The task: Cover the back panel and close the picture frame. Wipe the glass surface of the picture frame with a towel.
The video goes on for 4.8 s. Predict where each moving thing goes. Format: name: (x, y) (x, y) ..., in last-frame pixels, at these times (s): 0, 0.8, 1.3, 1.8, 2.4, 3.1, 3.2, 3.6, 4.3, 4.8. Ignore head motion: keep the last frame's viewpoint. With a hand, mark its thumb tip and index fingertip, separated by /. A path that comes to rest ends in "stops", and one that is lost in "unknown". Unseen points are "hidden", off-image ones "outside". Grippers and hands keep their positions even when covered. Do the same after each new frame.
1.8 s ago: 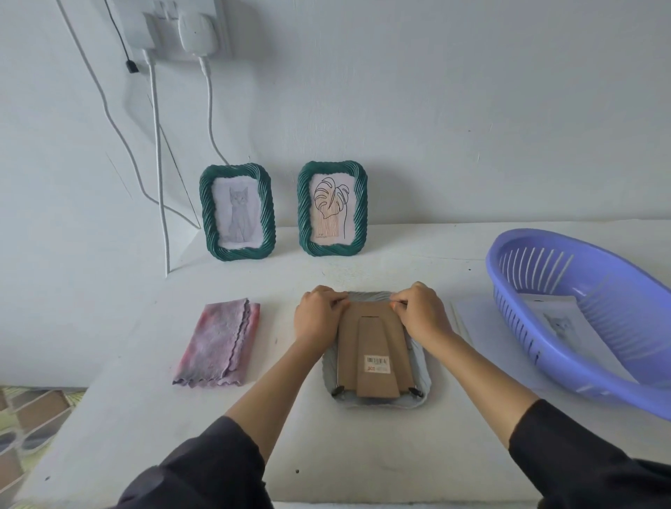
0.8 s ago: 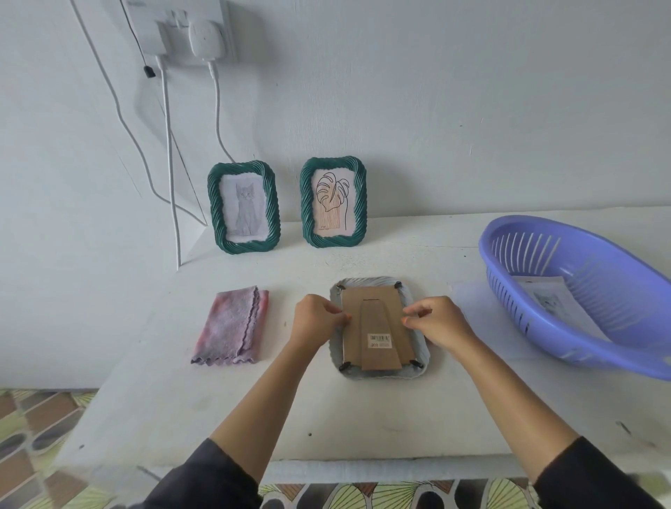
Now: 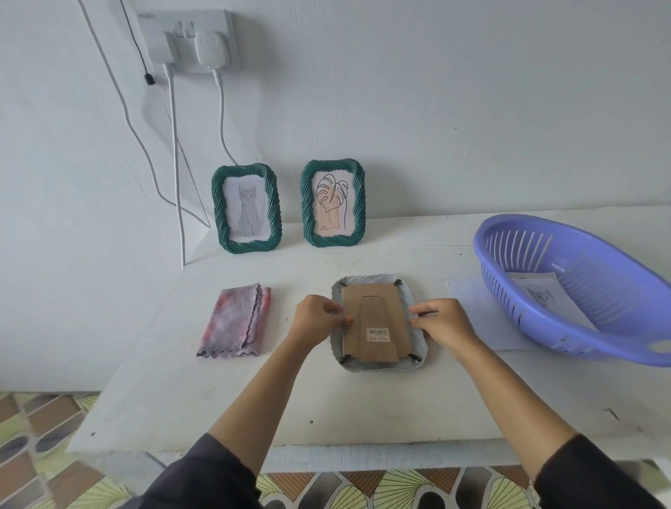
pink and purple towel: (236, 321) (236, 321) (236, 321) (233, 322) (283, 292) (393, 252) (369, 287) (394, 330) (390, 317) (382, 323)
left hand: (352, 316)/(341, 309) (343, 290)/(347, 272) (334, 314)/(345, 309) (280, 308)/(249, 288) (271, 272)/(282, 266) (343, 298)/(338, 279) (342, 297)/(340, 281) (341, 300)/(338, 282) stops
right hand: (411, 322)/(409, 308) (393, 290)/(387, 280) (399, 311)/(400, 286) (399, 310)/(400, 286) (388, 280)/(401, 259) (397, 265)/(389, 241) (384, 290)/(363, 265) (418, 338)/(370, 322) (409, 321)/(368, 311) (404, 323)/(359, 320)

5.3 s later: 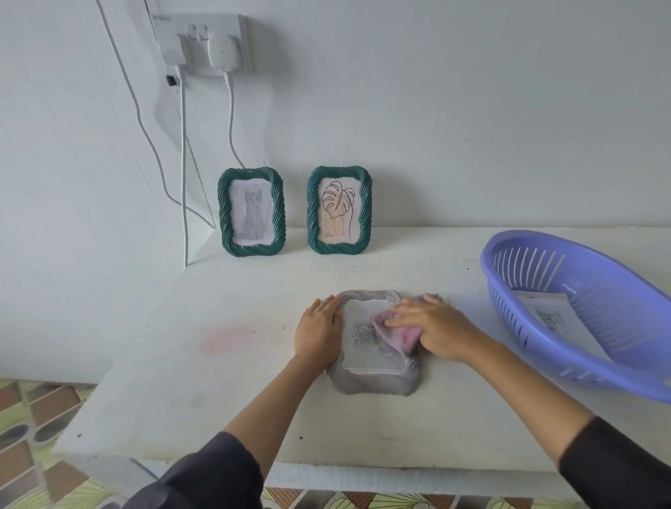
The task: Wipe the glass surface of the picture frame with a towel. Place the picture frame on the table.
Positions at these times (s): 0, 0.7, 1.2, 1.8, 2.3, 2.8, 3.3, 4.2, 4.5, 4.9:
grey rope-pattern picture frame: (373, 342) (374, 341) (378, 351) (375, 342) (374, 342) (374, 342) (373, 341) (365, 250) (404, 199) (438, 205)
pink and purple towel: (402, 327) (396, 346) (371, 307) (216, 320) (219, 329) (218, 331) (214, 327) stops
left hand: (336, 308)/(340, 291) (337, 306)/(343, 292) (372, 273)/(398, 289) (239, 300)/(224, 292) (262, 299)/(224, 294) (253, 306)/(249, 288) (305, 300)/(291, 295) (334, 254)/(324, 232) (376, 204)/(370, 180) (410, 209)/(408, 186)
right hand: (424, 324)/(381, 313) (423, 345)/(375, 336) (367, 293)/(365, 282) (408, 321)/(407, 304) (408, 321)/(408, 303) (407, 321)/(407, 303) (406, 321)/(419, 321) (385, 247)/(383, 239) (431, 203)/(428, 191) (458, 207)/(455, 198)

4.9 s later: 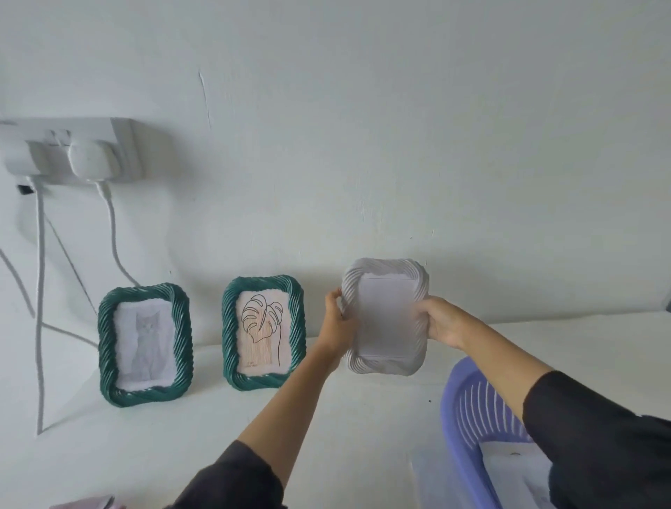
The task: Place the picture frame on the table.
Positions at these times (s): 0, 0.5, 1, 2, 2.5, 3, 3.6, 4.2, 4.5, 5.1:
grey rope-pattern picture frame: (385, 316) (380, 321) (378, 321) (378, 323) (378, 323) (378, 323) (379, 324) (385, 331) stops
purple plastic basket: (519, 446) (519, 446) (519, 446) (519, 446) (519, 446) (519, 446) (519, 446) (519, 446) (528, 440) (562, 476)
white paper sheets with sketch: (435, 481) (435, 481) (435, 481) (435, 481) (435, 481) (435, 481) (435, 481) (435, 481) (448, 502) (420, 473)
left hand: (351, 326)/(347, 295) (353, 329)/(343, 302) (349, 346)/(344, 320) (348, 347)/(341, 319) (349, 347)/(343, 318) (348, 347)/(342, 319) (344, 343)/(329, 323) outside outside/(429, 506) outside/(404, 508)
right hand: (409, 321)/(403, 310) (400, 324)/(400, 316) (407, 335)/(405, 318) (408, 337)/(408, 322) (408, 338)/(408, 323) (410, 341)/(409, 328) (417, 338)/(430, 311) (455, 465)/(449, 407) outside/(467, 461) outside/(467, 478)

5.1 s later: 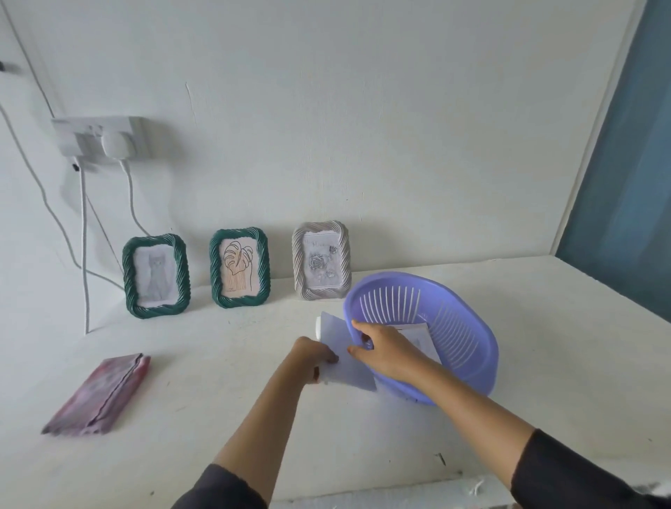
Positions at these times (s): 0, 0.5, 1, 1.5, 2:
purple plastic basket: (421, 336) (425, 353) (419, 339) stops
white paper sheets with sketch: (344, 352) (394, 278) (415, 351) (404, 349) (404, 348)
left hand: (335, 363)/(322, 357) (401, 296)/(390, 285) (353, 323)/(353, 320) (349, 317)/(345, 307) (346, 315)/(334, 305)
right hand: (347, 344)/(351, 325) (408, 276)/(401, 278) (421, 346)/(434, 332) (410, 345)/(421, 331) (412, 344)/(420, 329)

